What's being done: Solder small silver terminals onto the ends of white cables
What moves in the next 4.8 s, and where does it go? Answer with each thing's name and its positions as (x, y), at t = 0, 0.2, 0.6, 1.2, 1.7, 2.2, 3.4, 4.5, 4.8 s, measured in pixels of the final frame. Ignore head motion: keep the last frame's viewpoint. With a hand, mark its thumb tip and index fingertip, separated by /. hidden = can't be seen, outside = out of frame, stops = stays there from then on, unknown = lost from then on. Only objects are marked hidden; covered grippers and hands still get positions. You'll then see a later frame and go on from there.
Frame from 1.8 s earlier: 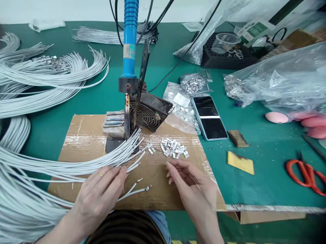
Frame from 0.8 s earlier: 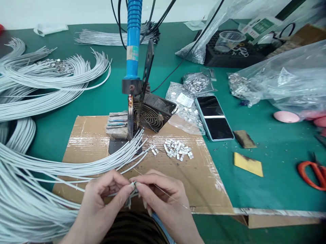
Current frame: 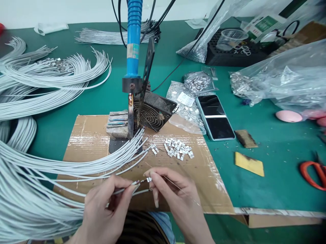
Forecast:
thin solder wire: (176, 186) (171, 194) (172, 201) (171, 201) (175, 193) (164, 193) (159, 206) (164, 192) (164, 193)
white cable: (83, 195) (83, 195) (84, 197) (83, 196) (83, 194) (82, 193) (82, 188) (80, 186) (80, 186)
small silver terminal: (149, 180) (141, 185) (141, 187) (140, 186) (143, 183) (135, 189) (132, 181) (136, 182) (135, 179)
left hand: (128, 184)/(131, 191) (129, 184)/(133, 192) (128, 188)/(133, 193) (130, 187)/(134, 194) (128, 183)/(131, 193) (131, 185)/(131, 198) (135, 178)/(128, 184) stops
right hand: (147, 174)/(140, 176) (142, 183)/(133, 176) (141, 182)/(133, 184) (142, 185)/(133, 185) (144, 180)/(140, 180) (135, 184)/(132, 187) (133, 184)/(126, 187) (136, 180)/(132, 183) (137, 182)/(132, 181)

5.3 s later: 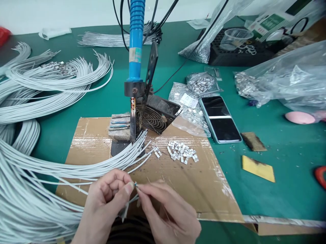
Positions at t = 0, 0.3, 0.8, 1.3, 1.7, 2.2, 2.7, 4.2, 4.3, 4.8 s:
thin solder wire: (166, 211) (168, 208) (167, 217) (178, 194) (175, 193) (172, 185) (172, 184) (162, 169) stops
white cable: (85, 192) (85, 193) (86, 193) (85, 190) (88, 187) (90, 183) (91, 181) (87, 172) stops
small silver terminal: (136, 186) (136, 185) (138, 187) (145, 183) (142, 180) (140, 179) (139, 180) (135, 146) stops
left hand: (140, 180)/(130, 190) (140, 182)/(131, 190) (142, 182)/(131, 190) (140, 185)/(133, 189) (144, 183)/(134, 185) (143, 180)/(135, 184) (142, 180)/(134, 184) (132, 146)/(128, 151) stops
right hand: (142, 189)/(136, 190) (139, 188)/(135, 192) (145, 192)/(139, 189) (145, 180)/(145, 184) (145, 176)/(143, 178) (140, 175)/(139, 178) (140, 177)/(139, 178) (145, 155)/(147, 161) (146, 154)/(148, 161) (145, 153)/(149, 159)

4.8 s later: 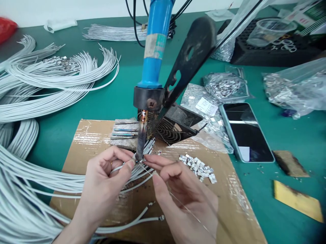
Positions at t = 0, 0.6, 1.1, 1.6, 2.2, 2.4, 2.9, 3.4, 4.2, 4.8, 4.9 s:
thin solder wire: (176, 199) (176, 199) (175, 199) (175, 199) (176, 200) (176, 200) (176, 201) (176, 203) (176, 202) (170, 208) (170, 208)
right hand: (153, 173)/(158, 185) (153, 173)/(157, 186) (152, 173)/(156, 186) (151, 172)/(155, 186) (151, 171)/(155, 185) (151, 171)/(155, 185) (151, 171)/(153, 184) (150, 171)/(152, 183) (150, 172)/(152, 183) (148, 175)/(149, 184) (148, 175)/(149, 184)

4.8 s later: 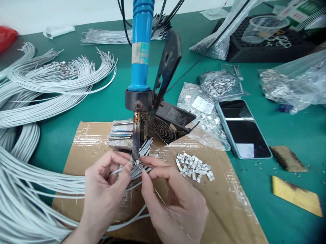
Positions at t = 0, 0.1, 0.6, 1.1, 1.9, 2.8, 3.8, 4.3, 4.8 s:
thin solder wire: (166, 205) (165, 205) (164, 203) (164, 203) (166, 205) (166, 204) (211, 190) (185, 233) outside
white cable: (81, 197) (81, 197) (82, 197) (82, 197) (82, 197) (81, 198) (81, 202) (76, 225) (69, 233)
small silver terminal: (138, 162) (138, 162) (138, 162) (137, 162) (137, 162) (137, 163) (138, 176) (141, 208) (138, 216)
left hand: (131, 161)/(130, 169) (133, 163)/(132, 170) (130, 163)/(131, 170) (132, 163)/(132, 170) (132, 161)/(130, 170) (132, 163)/(130, 172) (128, 177)/(131, 188) (131, 209)/(133, 218) (124, 218)/(130, 226)
right hand: (145, 174)/(145, 182) (145, 174)/(145, 182) (146, 173)/(145, 181) (146, 173)/(145, 182) (145, 173)/(144, 183) (145, 171)/(143, 180) (238, 180)/(189, 176) (145, 195)/(149, 220) (143, 202)/(147, 227)

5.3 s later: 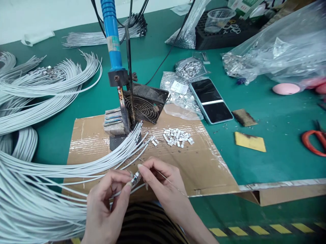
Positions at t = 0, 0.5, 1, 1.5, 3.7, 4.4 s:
yellow cleaning sponge: (250, 142) (250, 142) (235, 137) (129, 139) (241, 144) (241, 144)
thin solder wire: (170, 182) (325, 191) (325, 172) (166, 151) (196, 164) (184, 181)
white cable: (84, 195) (92, 198) hidden hidden hidden hidden
small silver terminal: (136, 176) (157, 192) hidden hidden hidden hidden
white cable: hidden hidden (83, 183) hidden (90, 210) (87, 181)
small silver terminal: (152, 138) (152, 138) (152, 138) (152, 138) (152, 138) (152, 163)
left hand: (127, 180)/(132, 183) (130, 202)/(132, 209) unknown
right hand: (139, 165)/(144, 183) (265, 136)/(258, 147) (238, 131)/(254, 132) (137, 137)/(140, 136) (164, 141)/(161, 143) (153, 162)/(150, 164)

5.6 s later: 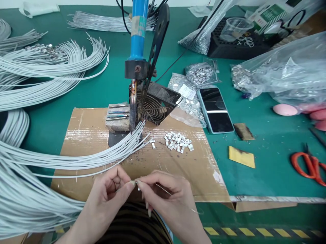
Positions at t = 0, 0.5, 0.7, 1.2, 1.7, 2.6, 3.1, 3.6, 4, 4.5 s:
thin solder wire: (172, 196) (164, 196) (162, 202) (179, 183) (175, 181) (174, 179) (162, 168) (159, 168) (156, 162) (158, 159)
white cable: (81, 176) (83, 175) (83, 175) (82, 174) (82, 174) (86, 172) (87, 169) (85, 166) stops
small silver terminal: (138, 186) (136, 179) (134, 175) (146, 172) (141, 171) (140, 171) (141, 159) (134, 146) (132, 140) (134, 137)
left hand: (135, 177)/(127, 192) (135, 170)/(130, 181) (134, 169)/(131, 177) (139, 173)/(132, 176) (139, 175)/(132, 179) (139, 172)/(135, 177) (137, 163)/(132, 167) (131, 149)/(127, 154) (130, 145)/(128, 149) (128, 143)/(127, 147)
right hand: (135, 182)/(131, 186) (136, 176)/(132, 182) (137, 179)/(130, 181) (147, 166)/(146, 170) (142, 168)/(139, 169) (141, 167)/(137, 164) (161, 156)/(148, 148) (145, 152)/(145, 162) (143, 149)/(144, 157) (145, 145)/(146, 153)

